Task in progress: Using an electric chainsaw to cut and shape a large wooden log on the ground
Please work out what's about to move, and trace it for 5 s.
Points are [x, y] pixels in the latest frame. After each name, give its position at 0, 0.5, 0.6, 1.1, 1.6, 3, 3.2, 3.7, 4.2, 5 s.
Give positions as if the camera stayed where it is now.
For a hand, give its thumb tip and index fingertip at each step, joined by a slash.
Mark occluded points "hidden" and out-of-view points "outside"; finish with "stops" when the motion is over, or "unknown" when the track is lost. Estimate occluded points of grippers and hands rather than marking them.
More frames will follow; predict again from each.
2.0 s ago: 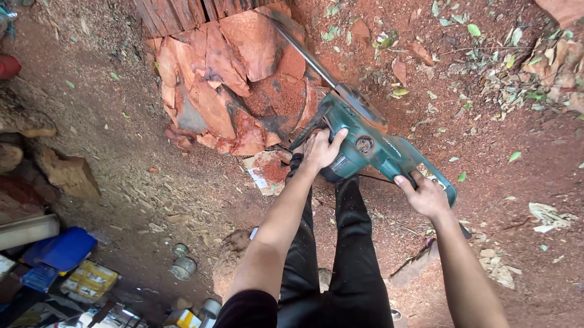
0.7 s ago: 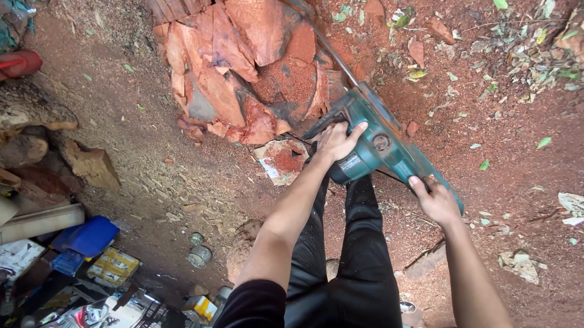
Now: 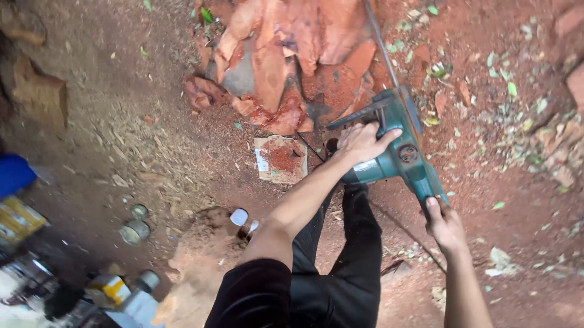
green electric chainsaw: [404, 146] [405, 138] [407, 140] [410, 147] [407, 156] [403, 158] [403, 159] [403, 159] [401, 165] [390, 162]
left hand: [397, 131]/[379, 142] [392, 126]/[378, 137] [394, 127]/[379, 137] [401, 135]/[387, 142] [403, 145]/[386, 148] [400, 143]/[383, 146] [399, 144]/[382, 147] [399, 145]/[382, 148] [400, 153]/[382, 154] [390, 147]/[373, 147]
right hand: [428, 198]/[422, 213] [437, 190]/[428, 205] [439, 190]/[430, 204] [440, 197]/[430, 213] [424, 205]/[418, 222] [424, 205]/[412, 222] [421, 206]/[413, 223] [422, 206]/[411, 223] [421, 211]/[410, 229] [410, 211]/[401, 228]

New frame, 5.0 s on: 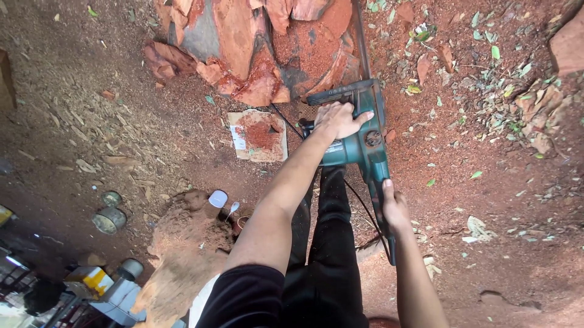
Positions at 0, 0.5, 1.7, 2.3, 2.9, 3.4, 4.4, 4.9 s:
green electric chainsaw: [370, 130] [369, 138] [369, 133] [377, 140] [383, 111] [380, 134] [254, 181] [221, 180]
left hand: [370, 112]/[352, 115] [374, 121]/[353, 120] [374, 115]/[350, 120] [381, 125]/[359, 130] [376, 101]/[359, 112] [370, 158]/[362, 149] [230, 196]/[226, 202] [199, 182]/[197, 190]
right hand: [391, 182]/[382, 199] [384, 185]/[379, 199] [383, 178]/[374, 193] [394, 185]/[384, 197] [416, 164]/[409, 180] [411, 202]/[401, 206] [303, 234]/[298, 243] [261, 231]/[259, 247]

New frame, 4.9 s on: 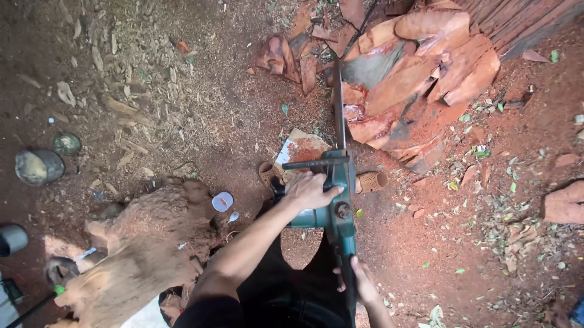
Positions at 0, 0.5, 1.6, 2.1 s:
green electric chainsaw: [341, 193] [347, 158] [333, 163] [324, 168]
left hand: [343, 188]/[320, 193] [357, 141]/[339, 147] [339, 146]/[318, 150] [328, 151]/[306, 157]
right hand: [354, 256]/[334, 272] [358, 217]/[337, 228] [343, 222]/[322, 236] [331, 226]/[313, 241]

